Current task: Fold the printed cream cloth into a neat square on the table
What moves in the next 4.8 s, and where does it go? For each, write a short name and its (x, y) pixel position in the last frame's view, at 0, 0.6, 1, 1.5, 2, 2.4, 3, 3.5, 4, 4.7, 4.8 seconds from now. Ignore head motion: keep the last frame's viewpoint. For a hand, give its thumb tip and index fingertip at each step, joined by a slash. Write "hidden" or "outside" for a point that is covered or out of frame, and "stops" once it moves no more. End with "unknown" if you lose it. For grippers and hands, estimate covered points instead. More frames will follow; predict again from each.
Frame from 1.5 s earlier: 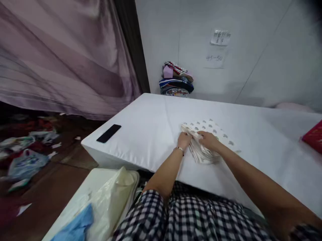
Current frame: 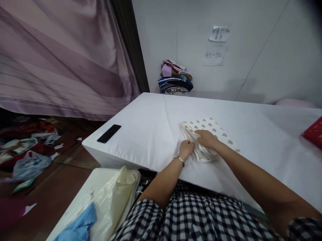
printed cream cloth: (208, 138) (208, 137) (208, 138) (208, 137) (208, 138) (208, 137) (209, 136) (206, 137) (208, 138) (215, 134) (214, 132)
left hand: (193, 145)/(193, 147) (194, 144)/(195, 145) (192, 136)/(193, 144) (194, 136)/(193, 144) (199, 140)/(196, 144) (197, 142)/(195, 144) (192, 141)/(185, 132) (201, 138)/(197, 130) (198, 131)/(193, 125) (199, 128)/(196, 121) (202, 130)/(199, 123)
right hand: (200, 138)/(195, 134) (195, 143)/(192, 139) (222, 131)/(223, 127) (221, 133)/(222, 132) (222, 133)/(224, 132) (208, 137)/(207, 128) (193, 143)/(191, 136) (208, 131)/(206, 125) (225, 138)/(227, 131) (205, 129)/(205, 123) (201, 135)/(201, 129)

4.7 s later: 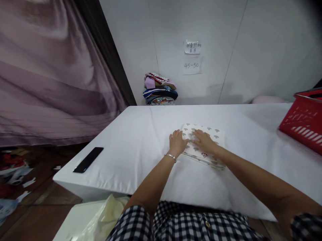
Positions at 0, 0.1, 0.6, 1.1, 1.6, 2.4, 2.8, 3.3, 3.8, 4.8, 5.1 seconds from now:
printed cream cloth: (202, 144) (202, 142) (202, 142) (203, 144) (202, 143) (200, 148) (200, 148) (200, 148) (195, 140) (198, 145) (198, 146)
left hand: (186, 140)/(182, 133) (189, 141)/(186, 134) (189, 142)/(186, 135) (189, 142)/(186, 135) (189, 142)/(186, 136) (193, 141)/(188, 134) (192, 141)/(188, 134) (187, 148)/(178, 143) (180, 135)/(176, 130) (190, 164)/(190, 157) (184, 163)/(187, 158)
right hand: (193, 140)/(192, 133) (189, 147)/(189, 139) (205, 162)/(203, 151) (208, 136)/(210, 130) (213, 154)/(212, 147) (199, 138)/(201, 131) (203, 138)/(204, 132) (224, 154)/(222, 146) (217, 152)/(214, 146) (220, 157)/(219, 147) (212, 166)/(210, 153)

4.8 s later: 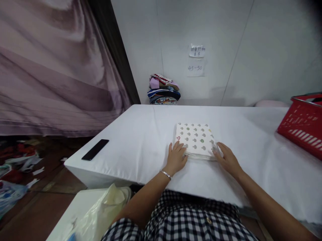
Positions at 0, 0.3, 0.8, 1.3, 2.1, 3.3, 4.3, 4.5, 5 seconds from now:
left hand: (186, 156)/(187, 150) (181, 155)/(184, 151) (184, 158)/(186, 153) (189, 155)/(190, 153) (190, 154)/(190, 151) (196, 153)/(195, 152) (191, 150)/(188, 153) (190, 150)/(187, 153) (191, 144)/(189, 138)
right hand: (214, 151)/(215, 143) (206, 159)/(206, 148) (208, 160)/(205, 153) (202, 157)/(200, 153) (203, 153)/(201, 152) (203, 154)/(200, 150) (204, 157)/(199, 155) (206, 147)/(202, 144) (200, 150)/(199, 144)

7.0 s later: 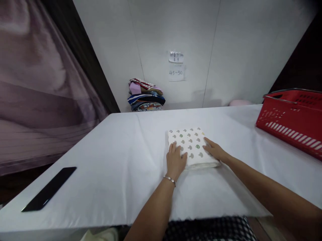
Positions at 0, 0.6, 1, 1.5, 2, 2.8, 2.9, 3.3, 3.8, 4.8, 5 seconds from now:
printed cream cloth: (192, 147) (190, 147) (192, 147) (191, 147) (195, 144) (198, 144) stops
left hand: (185, 153)/(181, 147) (180, 153)/(174, 148) (177, 152)/(174, 148) (177, 152)/(175, 151) (186, 159)/(186, 154) (169, 149)/(166, 143) (168, 146)/(165, 139) (173, 146)/(174, 140) (174, 146)/(175, 140) (171, 147)/(173, 142) (171, 147)/(174, 143)
right hand: (204, 146)/(205, 138) (200, 142)/(198, 135) (189, 166)/(184, 155) (208, 157)/(203, 151) (209, 138)/(211, 132) (197, 165)/(191, 153) (198, 166)/(192, 155) (211, 167)/(202, 157) (206, 166)/(201, 155) stops

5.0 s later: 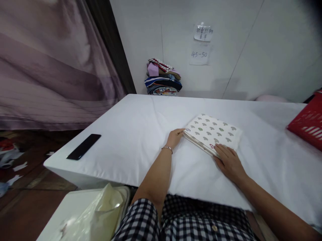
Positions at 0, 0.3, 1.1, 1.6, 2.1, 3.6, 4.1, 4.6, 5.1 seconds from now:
left hand: (183, 133)/(186, 129) (183, 133)/(186, 130) (183, 132)/(189, 131) (182, 133)/(188, 132) (190, 135)/(193, 134) (194, 137)/(198, 133) (193, 137)/(198, 133) (193, 138)/(198, 133) (189, 131)/(187, 125)
right hand: (216, 157)/(213, 146) (216, 157)/(212, 147) (207, 145)/(202, 141) (207, 148)/(202, 145) (216, 154)/(209, 150) (214, 131)/(214, 125) (210, 124)/(211, 119) (206, 120)/(208, 117) (223, 125)/(228, 130)

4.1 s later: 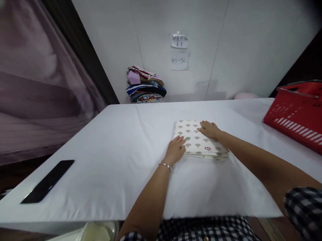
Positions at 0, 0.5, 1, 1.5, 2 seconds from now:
printed cream cloth: (198, 139) (198, 139) (200, 142) (203, 148) (206, 153)
left hand: (183, 146)/(187, 140) (183, 146)/(188, 140) (178, 140)/(176, 134) (200, 167)/(201, 155) (190, 160)/(185, 153)
right hand: (198, 128)/(199, 123) (194, 125)/(195, 121) (211, 128)/(216, 131) (219, 145)/(221, 143) unknown

